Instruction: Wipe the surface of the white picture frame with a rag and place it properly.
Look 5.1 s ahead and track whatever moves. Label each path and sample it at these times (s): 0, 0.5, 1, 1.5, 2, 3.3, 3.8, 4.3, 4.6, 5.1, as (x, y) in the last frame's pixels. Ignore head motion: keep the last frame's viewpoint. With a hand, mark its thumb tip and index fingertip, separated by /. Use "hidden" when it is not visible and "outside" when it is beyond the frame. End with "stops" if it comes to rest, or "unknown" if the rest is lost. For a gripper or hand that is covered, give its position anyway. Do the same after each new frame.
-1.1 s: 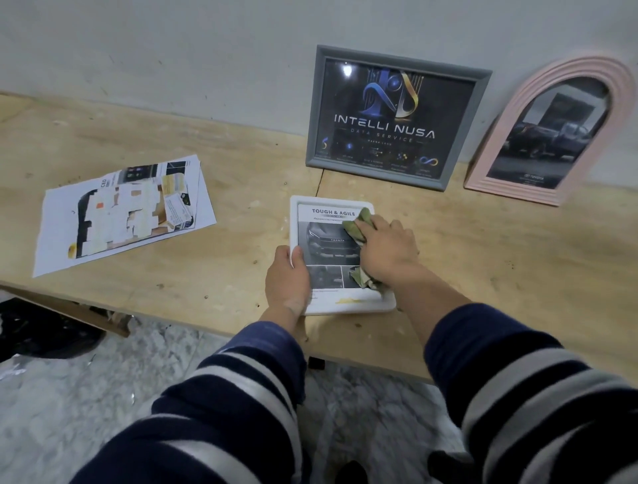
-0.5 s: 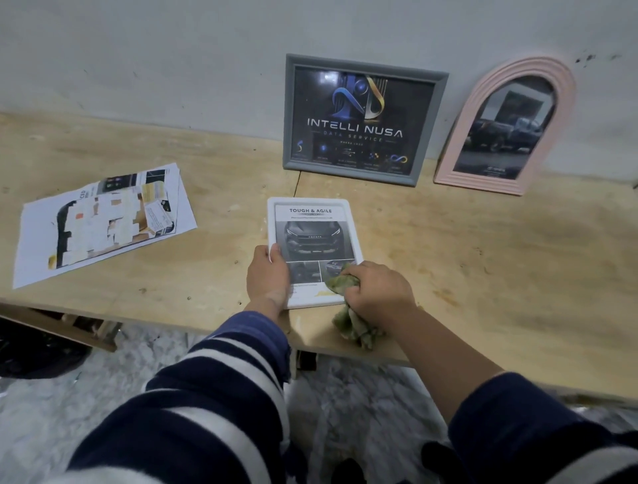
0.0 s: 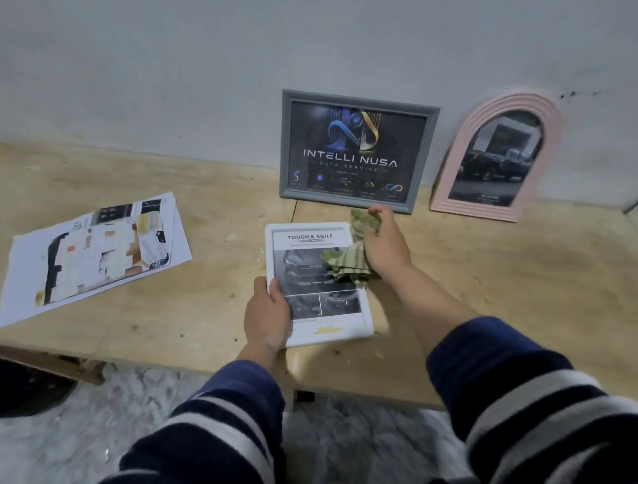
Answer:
white picture frame: (317, 283) (316, 284) (316, 285) (321, 288) (323, 285) (308, 268) (227, 201) (184, 142) (199, 139) (330, 143)
green rag: (354, 250) (347, 284) (373, 333) (305, 255) (298, 312) (408, 352) (303, 286) (239, 202) (244, 195) (244, 195)
left hand: (272, 278)/(275, 288) (272, 276)/(273, 286) (265, 281)/(277, 288) (277, 287)/(289, 290) (272, 276)/(289, 289) (259, 278)/(268, 279) (168, 209)/(177, 204) (131, 141)/(144, 143) (146, 133)/(158, 137) (279, 127)/(290, 131)
right hand: (370, 228)/(368, 213) (361, 280)/(347, 252) (386, 306)/(386, 293) (309, 242)/(296, 225) (308, 305)/(273, 293) (408, 364)/(393, 334) (308, 265)/(305, 258) (248, 187)/(252, 181) (256, 145)/(245, 157) (382, 141)/(380, 142)

